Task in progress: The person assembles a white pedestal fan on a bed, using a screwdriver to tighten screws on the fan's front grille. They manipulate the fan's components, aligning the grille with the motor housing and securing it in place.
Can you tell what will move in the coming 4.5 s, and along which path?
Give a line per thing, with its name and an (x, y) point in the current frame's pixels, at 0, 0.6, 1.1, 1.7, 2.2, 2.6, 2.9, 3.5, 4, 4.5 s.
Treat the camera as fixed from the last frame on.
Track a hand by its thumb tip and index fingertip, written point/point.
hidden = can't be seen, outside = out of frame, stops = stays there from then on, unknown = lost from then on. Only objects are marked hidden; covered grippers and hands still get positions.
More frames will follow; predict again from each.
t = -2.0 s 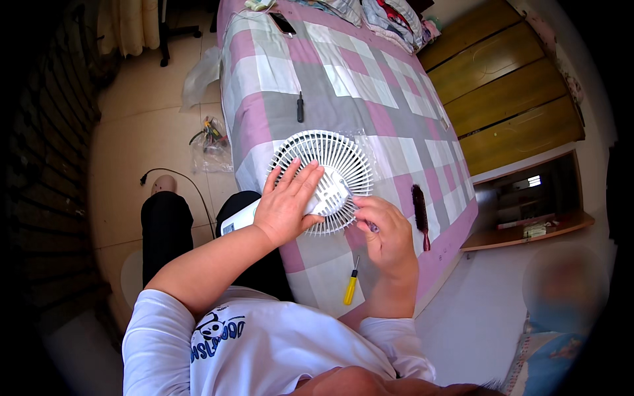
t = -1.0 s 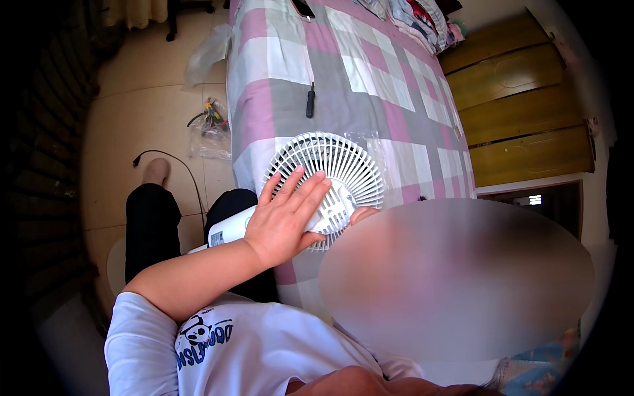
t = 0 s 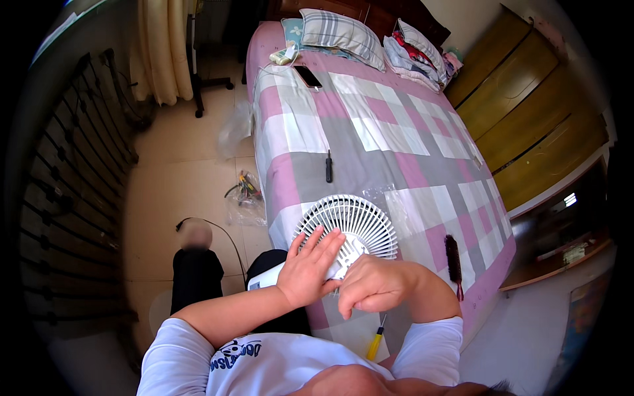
small white electric fan: (332, 257) (334, 254) (336, 253) (336, 245) (332, 252) (335, 253) (333, 255) (335, 256) (334, 256) (332, 252)
left hand: (336, 282)/(340, 235) (338, 280)/(337, 231) (340, 275)/(341, 230) (340, 276)/(340, 225) stops
right hand: (362, 302)/(351, 311) (375, 275)/(374, 268) (359, 287)/(365, 286) (376, 258)/(369, 262) (369, 266)/(363, 264) (360, 281)/(366, 278) (364, 270)/(362, 267) (367, 271)/(359, 268) (360, 272)/(356, 269) (364, 263)/(357, 257)

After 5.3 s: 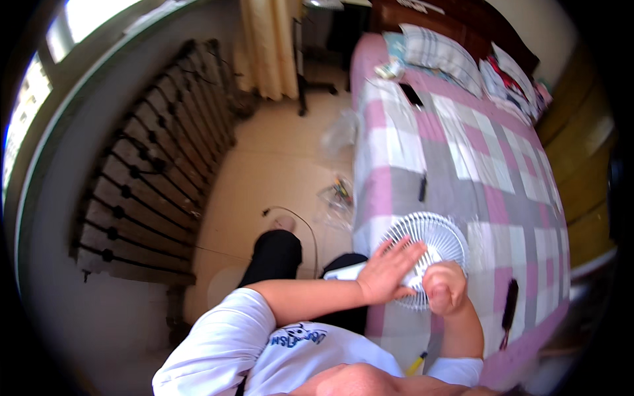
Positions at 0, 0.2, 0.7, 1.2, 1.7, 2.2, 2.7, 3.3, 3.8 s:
right hand: (431, 286)/(432, 292) (470, 298)/(445, 291) (441, 290)/(436, 292) (417, 298)/(415, 298) (427, 294)/(424, 285) (455, 289)/(451, 281) (451, 292)/(447, 285) (431, 296)/(447, 288) (463, 269)/(448, 285)

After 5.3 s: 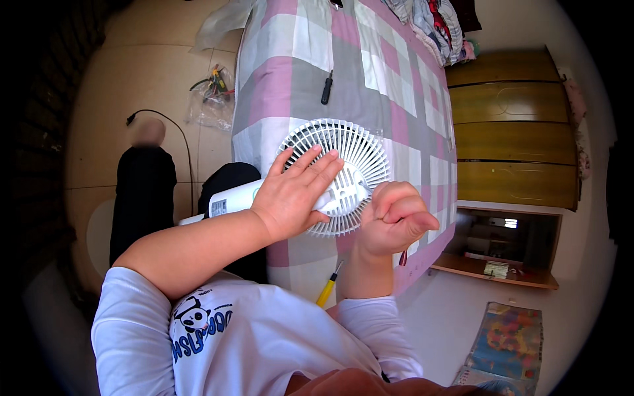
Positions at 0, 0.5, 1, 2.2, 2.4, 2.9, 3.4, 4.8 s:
translucent purple screwdriver: (378, 197) (378, 203) (382, 213) (389, 201) (390, 200) (407, 233) (385, 212) (349, 218)
right hand: (437, 225)/(388, 218) (421, 225)/(381, 210) (390, 240)/(376, 226) (386, 200)/(401, 191) (388, 198)/(403, 190) (412, 249)/(425, 226) (401, 222)/(406, 205) (347, 213)/(346, 207)

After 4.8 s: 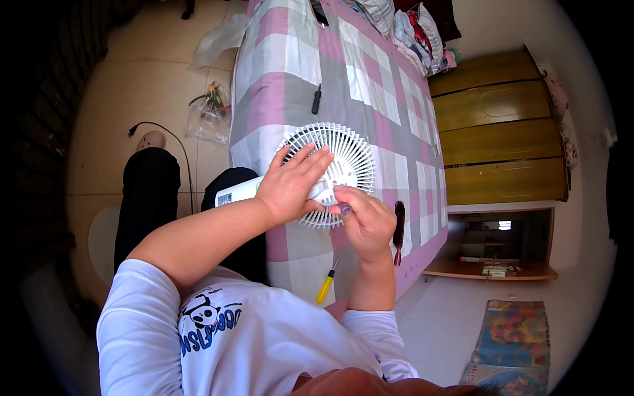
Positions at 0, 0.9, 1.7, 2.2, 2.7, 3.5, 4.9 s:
translucent purple screwdriver: (342, 204) (360, 194) (354, 187) (345, 185) (353, 211) (392, 234) (387, 166)
right hand: (340, 200)/(339, 193) (355, 199)/(382, 176) (339, 191)/(348, 177) (333, 184)/(344, 175) (339, 214)/(355, 196) (420, 247)/(396, 212) (414, 155)/(407, 159)

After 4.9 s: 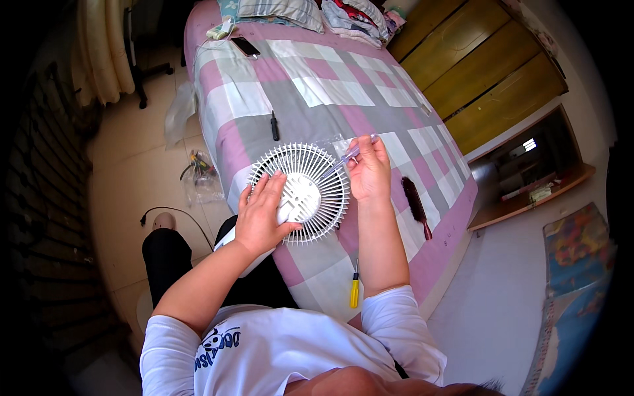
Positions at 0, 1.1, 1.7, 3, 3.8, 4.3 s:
translucent purple screwdriver: (346, 158) (348, 178) (333, 213) (331, 193) stops
right hand: (365, 134)/(363, 141) (343, 180)/(356, 167) (314, 219)/(328, 202) (324, 201)/(326, 186) (321, 189)/(326, 182) (325, 190)/(331, 183)

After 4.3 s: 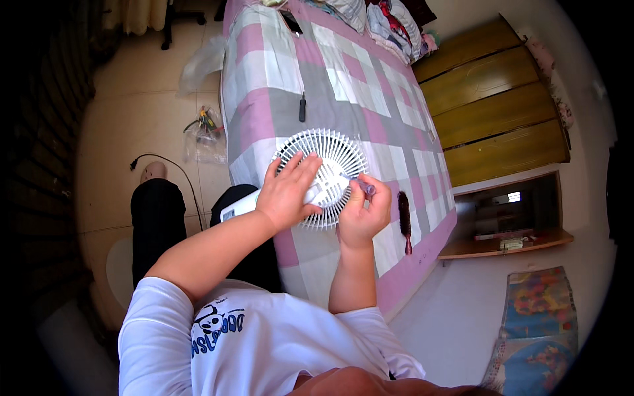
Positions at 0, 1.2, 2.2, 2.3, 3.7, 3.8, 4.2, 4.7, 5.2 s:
small white electric fan: (308, 189) (312, 189) (311, 187) (310, 187) (302, 180) (298, 178) (290, 170) (273, 158) (274, 165)
translucent purple screwdriver: (361, 184) hidden hidden hidden (370, 255) (344, 255) (319, 260) (343, 222) (369, 241)
left hand: (315, 210)/(316, 159) (341, 180)/(344, 179) (335, 174)/(342, 172) (335, 174)/(343, 172) (267, 233)/(266, 176) (264, 234)/(263, 172) (239, 242)/(225, 172) (207, 237)/(198, 217) (209, 238)/(208, 220)
right hand: (353, 183)/(363, 178) (375, 182)/(347, 189) (394, 156)/(371, 158) (394, 156)/(372, 159) (379, 262)/(389, 255) (355, 259)/(359, 254) (315, 261)/(320, 249) (338, 221)/(342, 220) (361, 235)/(361, 237)

